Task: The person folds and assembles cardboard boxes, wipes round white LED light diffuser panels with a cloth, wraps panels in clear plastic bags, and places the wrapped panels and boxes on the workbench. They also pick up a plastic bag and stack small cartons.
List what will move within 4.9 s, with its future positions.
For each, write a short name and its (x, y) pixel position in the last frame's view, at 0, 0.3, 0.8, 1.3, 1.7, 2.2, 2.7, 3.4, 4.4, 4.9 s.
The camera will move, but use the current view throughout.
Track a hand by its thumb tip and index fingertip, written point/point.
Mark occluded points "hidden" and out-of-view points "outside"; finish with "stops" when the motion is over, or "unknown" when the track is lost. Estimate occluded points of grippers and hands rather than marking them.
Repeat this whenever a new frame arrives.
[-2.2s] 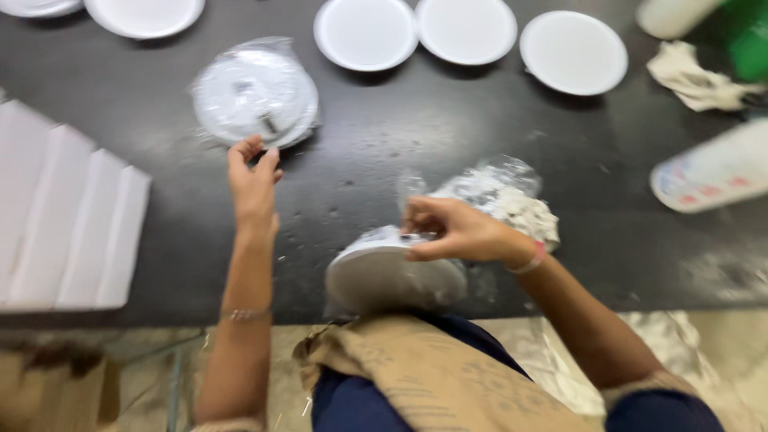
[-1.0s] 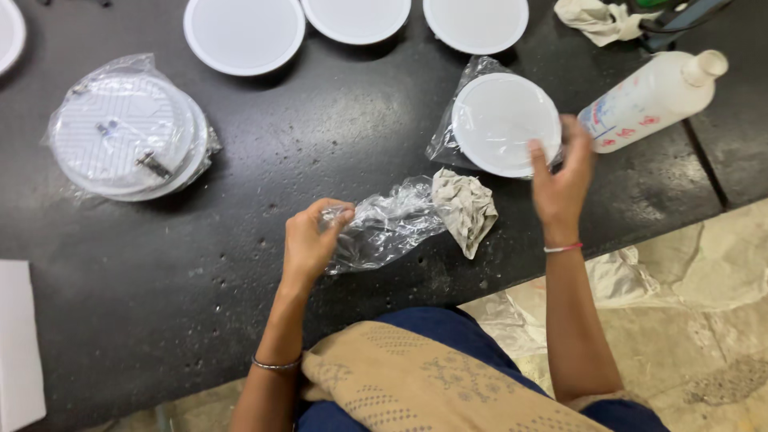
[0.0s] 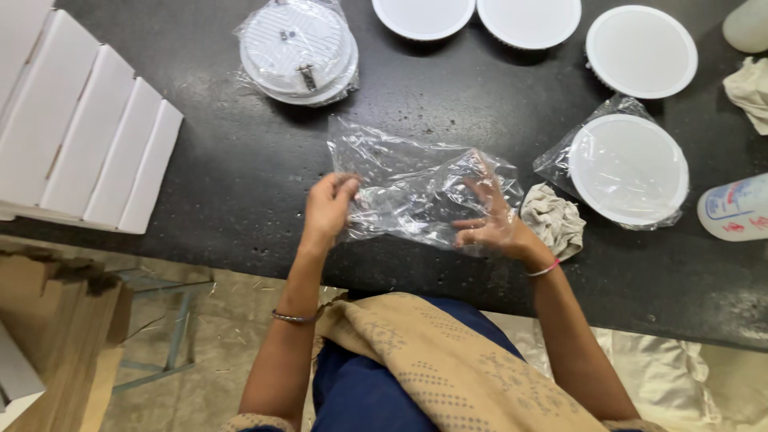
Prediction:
clear plastic bag: (420, 190) (400, 188) (389, 184) (401, 173) (374, 162) (367, 165) (343, 193) (367, 170) (413, 175) (457, 218)
round white LED panel: (529, 16) (529, 16) (529, 16) (529, 16) (529, 6) (517, 174) (459, 234) (431, 207) (408, 175) (451, 244)
left hand: (358, 180)/(358, 178) (340, 195)/(324, 175) (386, 187)/(365, 146) (465, 215)/(441, 158) (425, 212)/(423, 169) (425, 170)/(419, 150) (445, 195)/(439, 169) (466, 202)/(465, 171) (413, 201)/(421, 167) (436, 204)/(435, 199)
right hand: (454, 242)/(476, 155) (436, 248)/(462, 158) (435, 230)/(468, 151) (532, 67)/(532, 31) (536, 48)/(538, 15) (583, 135)/(568, 144) (515, 207)/(500, 209) (493, 203)/(481, 200) (476, 200)/(462, 198) (482, 208)/(459, 197)

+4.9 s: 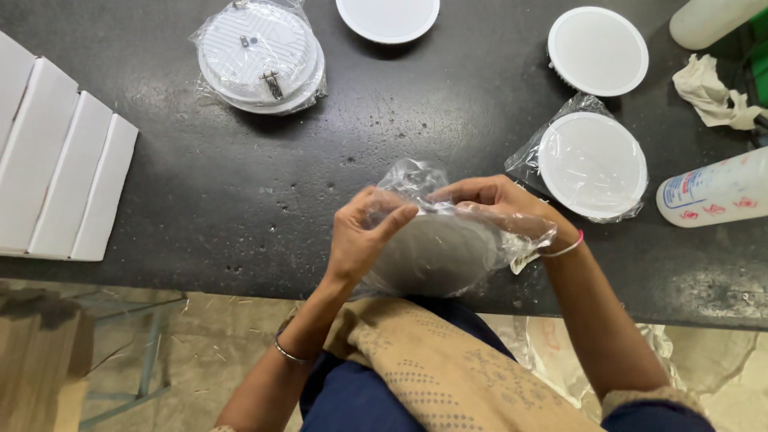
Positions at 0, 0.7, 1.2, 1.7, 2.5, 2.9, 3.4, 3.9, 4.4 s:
clear plastic bag: (434, 238) (434, 246) (435, 246) (431, 250) (428, 254) (440, 252) (428, 252) (496, 196) (598, 156)
round white LED panel: (430, 252) (429, 256) (434, 255) (429, 256) (427, 256) (434, 255) (429, 255) (505, 198) (612, 159)
left hand: (413, 211)/(411, 206) (476, 252)/(438, 212) (457, 212)/(438, 206) (424, 210)/(436, 209) (434, 233)/(423, 220) (423, 232)/(466, 225) (427, 225)/(417, 214) (428, 190)/(432, 170) (474, 186)/(478, 182)
right hand: (458, 213)/(435, 202) (446, 198)/(444, 216) (449, 194)/(442, 216) (444, 201)/(437, 219) (440, 210)/(429, 216) (441, 204)/(433, 217) (433, 210)/(429, 217) (529, 219)/(551, 199) (586, 204)/(591, 190)

